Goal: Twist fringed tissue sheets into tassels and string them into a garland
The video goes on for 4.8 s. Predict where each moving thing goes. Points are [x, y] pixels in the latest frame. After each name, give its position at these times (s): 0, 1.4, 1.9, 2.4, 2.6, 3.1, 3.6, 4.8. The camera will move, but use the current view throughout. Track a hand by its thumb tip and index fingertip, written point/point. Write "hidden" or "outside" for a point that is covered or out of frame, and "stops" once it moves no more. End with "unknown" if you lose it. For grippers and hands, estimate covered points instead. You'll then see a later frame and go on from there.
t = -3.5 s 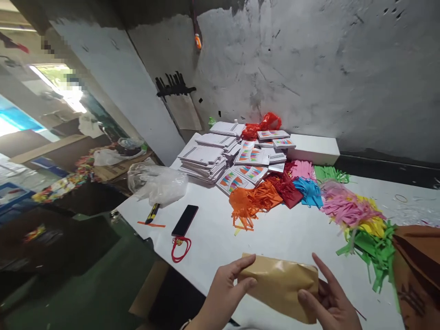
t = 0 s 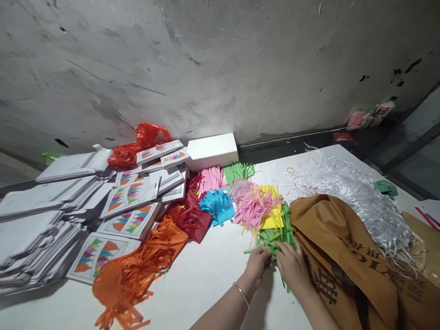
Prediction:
green fringed tissue tassel: [274, 242] [280, 246] [321, 269] outside outside outside outside outside
left hand: [271, 246]/[273, 249] [268, 242]/[272, 247] [256, 224]/[255, 225] outside outside outside outside outside
right hand: [280, 254]/[273, 254] [284, 255]/[285, 260] [365, 310]/[366, 308] unknown

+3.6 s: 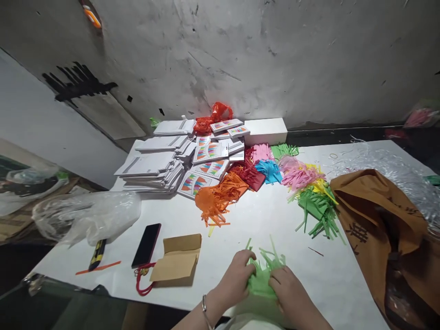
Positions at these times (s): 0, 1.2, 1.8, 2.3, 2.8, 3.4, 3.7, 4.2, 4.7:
green fringed tissue tassel: [263, 273] [264, 245] [264, 247] [264, 249] [264, 246] [268, 251] [267, 252] [265, 249] [265, 247]
left hand: [246, 284]/[255, 279] [267, 267]/[272, 249] [257, 260]/[266, 248] [255, 266]/[265, 254] unknown
right hand: [284, 294]/[273, 292] [273, 262]/[266, 249] [285, 272]/[279, 277] [316, 233]/[304, 228] [254, 267]/[254, 250] [276, 265]/[270, 259] [271, 265]/[270, 261] [270, 247]/[273, 246] [271, 242]/[274, 238]

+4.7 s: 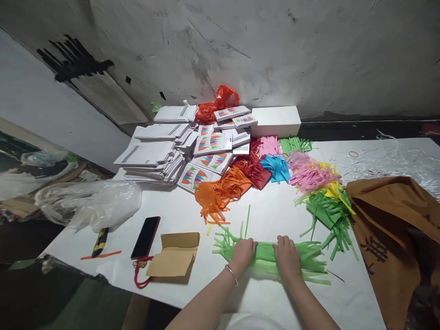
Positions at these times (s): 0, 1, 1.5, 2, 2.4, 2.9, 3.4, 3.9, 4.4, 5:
left hand: [255, 248]/[252, 243] [253, 247]/[251, 249] [255, 242]/[251, 241] [255, 251]/[256, 254] [250, 249]/[251, 252] [253, 251]/[256, 254] [256, 253]/[257, 254] [254, 249]/[254, 251] [254, 247]/[255, 248] [260, 259]/[262, 257]
right hand: [273, 247]/[276, 243] [273, 249]/[275, 249] [264, 250]/[267, 247] [263, 253]/[265, 250] [271, 247]/[273, 244] [270, 243]/[273, 241] [259, 252]/[261, 248] [264, 251]/[265, 247] [269, 244]/[273, 242] [263, 242]/[266, 237]

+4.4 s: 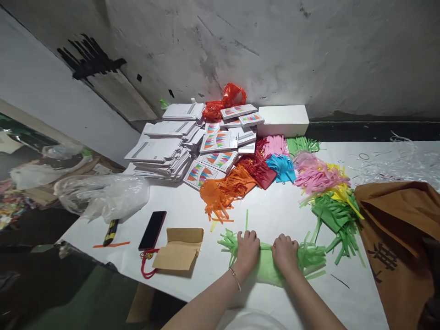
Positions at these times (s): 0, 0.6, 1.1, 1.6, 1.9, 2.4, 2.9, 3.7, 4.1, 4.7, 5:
green fringed tissue tassel: [266, 247] [265, 244] [355, 266] outside outside outside outside outside outside stops
light green fringed tissue sheet: [266, 270] [266, 270] [278, 261] [272, 240] stops
left hand: [257, 245]/[258, 247] [262, 258]/[264, 256] [265, 267]/[272, 265] outside outside outside outside outside outside outside outside
right hand: [272, 243]/[276, 241] [266, 241]/[268, 237] [380, 290]/[372, 277] outside/[294, 318] outside/[293, 328] outside/[361, 319] [408, 311]/[410, 306] [393, 306]/[396, 302] [393, 309]/[396, 304] [397, 313]/[398, 311] [416, 323]/[413, 321]

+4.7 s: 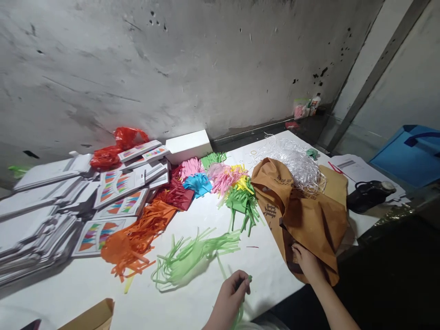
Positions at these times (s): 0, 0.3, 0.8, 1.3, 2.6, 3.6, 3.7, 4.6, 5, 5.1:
green fringed tissue tassel: [237, 301] [237, 299] [220, 286] [195, 302] [206, 327] outside outside [203, 323] [184, 322] [176, 324]
left hand: [253, 276]/[248, 286] [252, 276]/[249, 287] [238, 285]/[243, 292] [218, 301]/[224, 305] [212, 316]/[211, 324] [208, 312]/[209, 320] [209, 312]/[208, 320] [208, 316]/[212, 310] [171, 326]/[178, 324] [157, 324]/[164, 321]
right hand: [290, 248]/[292, 246] [292, 246]/[294, 247] [247, 285]/[242, 289] [225, 298]/[222, 305] [214, 315]/[209, 320] [211, 312]/[212, 315] [209, 313]/[210, 318] [212, 310]/[210, 319] [198, 308]/[194, 316] [191, 303]/[186, 307]

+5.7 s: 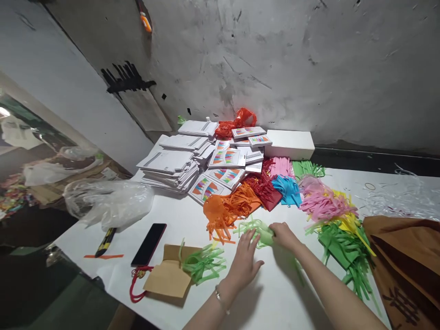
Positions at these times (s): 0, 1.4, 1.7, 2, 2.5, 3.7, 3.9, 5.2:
light green fringed tissue sheet: [264, 234] [274, 292] [275, 289] [273, 289] [270, 295] [268, 293] stops
left hand: [259, 259]/[261, 236] [267, 291]/[265, 294] [266, 286]/[262, 279] [266, 282]/[262, 274] [263, 302]/[265, 305] [264, 298]/[266, 300] [261, 296]/[263, 300] [260, 293]/[262, 297]
right hand: [266, 233]/[268, 227] [279, 294]/[283, 292] [281, 280]/[284, 277] [274, 308]/[272, 304] [277, 307]/[277, 304] [268, 301]/[270, 297] [273, 300]/[275, 296] [269, 295]/[270, 289]

